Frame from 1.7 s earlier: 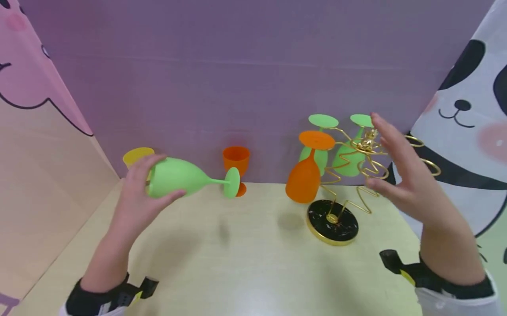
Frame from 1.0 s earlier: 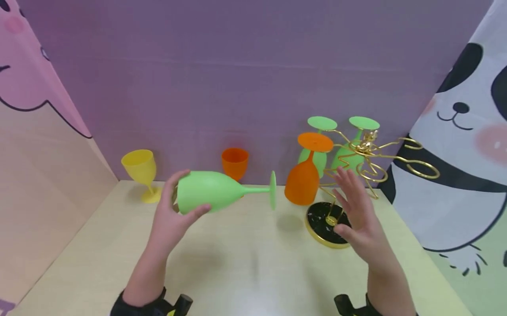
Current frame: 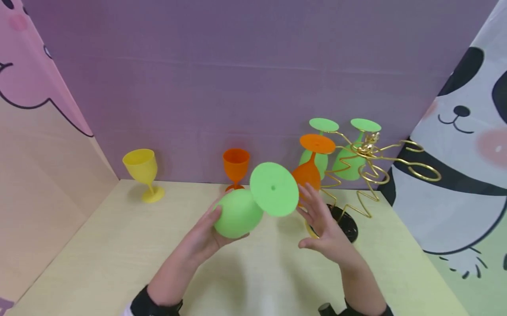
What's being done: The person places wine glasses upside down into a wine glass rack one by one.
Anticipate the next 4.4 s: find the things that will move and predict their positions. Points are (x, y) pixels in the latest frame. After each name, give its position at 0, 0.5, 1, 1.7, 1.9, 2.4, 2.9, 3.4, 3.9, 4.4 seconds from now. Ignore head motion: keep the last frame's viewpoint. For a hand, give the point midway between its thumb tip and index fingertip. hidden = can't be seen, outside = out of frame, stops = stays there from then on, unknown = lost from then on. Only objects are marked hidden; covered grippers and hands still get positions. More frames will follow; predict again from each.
green plastic wine glass: (250, 205) (260, 216) (271, 229) (274, 235) (274, 235) (272, 233) stops
left hand: (232, 197) (246, 211) (256, 222) (260, 228) stops
right hand: (304, 212) (286, 220) (277, 232) (274, 239) (274, 240) (274, 237) stops

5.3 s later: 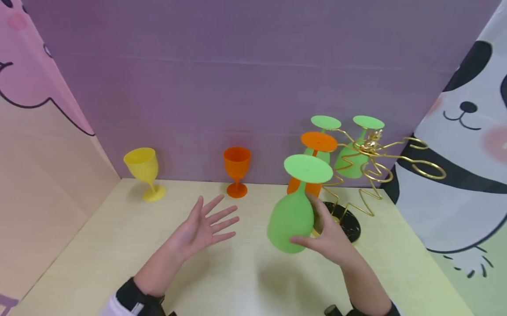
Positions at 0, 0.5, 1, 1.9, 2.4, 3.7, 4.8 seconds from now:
green plastic wine glass: (295, 212) (313, 200) (329, 194) (341, 193) (344, 195) (351, 203) (352, 206)
left hand: (215, 195) (180, 167) (153, 145) (150, 139) (151, 148) (153, 153) (161, 160)
right hand: (298, 214) (316, 200) (332, 191) (346, 190) (347, 192) (352, 203) (354, 208)

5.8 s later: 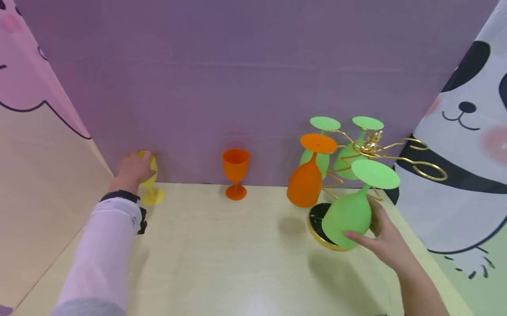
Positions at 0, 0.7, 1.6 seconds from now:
right hand: (355, 212) (404, 207) (400, 124)

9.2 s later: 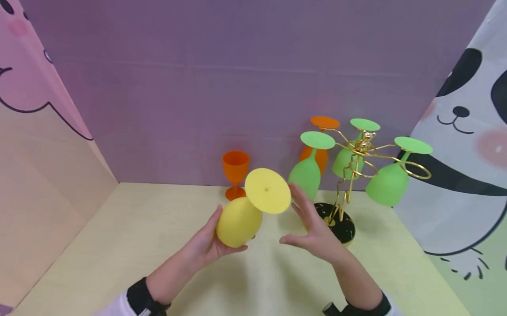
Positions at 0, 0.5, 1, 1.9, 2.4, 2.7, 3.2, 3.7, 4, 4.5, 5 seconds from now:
yellow plastic wine glass: (246, 213) (263, 227) (265, 226) (270, 225) (269, 224) (270, 223) (270, 222) (271, 221) (272, 219) (283, 210) (303, 196)
left hand: (232, 206) (252, 221) (257, 226) (260, 225) (261, 225) (262, 224) (263, 224) (265, 223) (264, 220) (244, 200) (230, 170)
right hand: (287, 212) (275, 226) (273, 227) (271, 227) (273, 228) (273, 227) (274, 224) (275, 223) (275, 222) (288, 210) (306, 199)

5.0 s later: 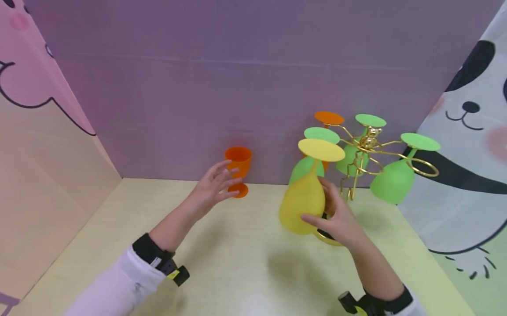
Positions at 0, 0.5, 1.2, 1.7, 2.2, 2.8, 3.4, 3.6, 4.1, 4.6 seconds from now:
yellow plastic wine glass: (306, 194) (318, 190) (329, 187) (333, 187) (337, 188) (339, 194) (341, 198) (341, 199) (343, 201) (344, 203)
left hand: (232, 167) (244, 155) (247, 154) (246, 160) (248, 162) stops
right hand: (309, 197) (321, 190) (334, 186) (339, 186) (343, 185) (344, 192) (346, 197) (345, 199) (347, 202) (347, 204)

